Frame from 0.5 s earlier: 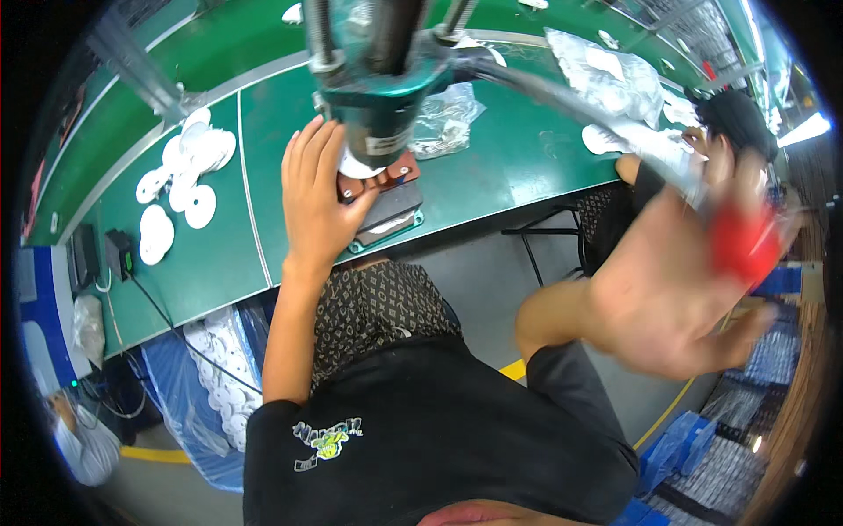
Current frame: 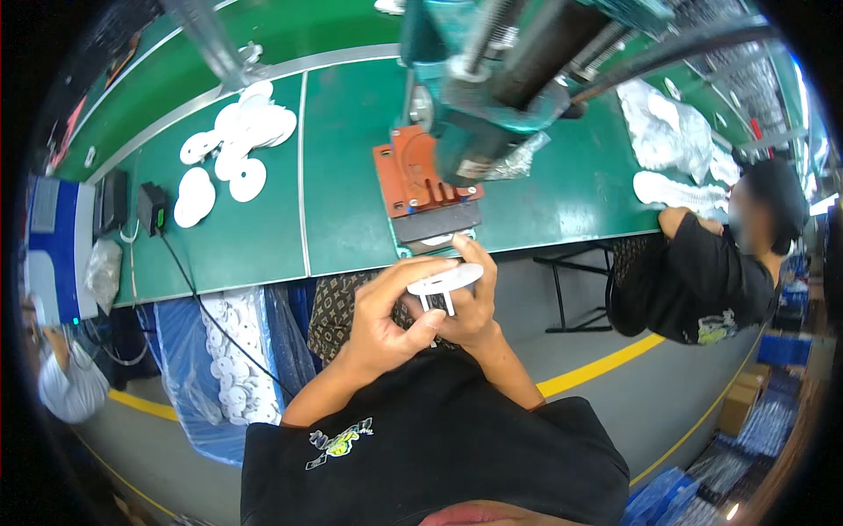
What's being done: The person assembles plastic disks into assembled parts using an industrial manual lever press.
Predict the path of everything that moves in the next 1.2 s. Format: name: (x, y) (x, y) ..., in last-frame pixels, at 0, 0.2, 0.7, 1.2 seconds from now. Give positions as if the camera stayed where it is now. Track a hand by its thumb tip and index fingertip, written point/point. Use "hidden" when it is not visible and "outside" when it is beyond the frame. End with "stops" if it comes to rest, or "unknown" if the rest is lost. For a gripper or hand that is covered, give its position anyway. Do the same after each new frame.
white plastic disk assembly: (445, 280) (437, 263) (511, 182) (553, 96)
left hand: (442, 312)/(437, 264) (426, 279)/(438, 261) (375, 242)/(382, 216) (271, 195)/(250, 172)
right hand: (411, 293)/(439, 269) (428, 279)/(466, 262) (499, 200)/(537, 173) (539, 105)/(554, 90)

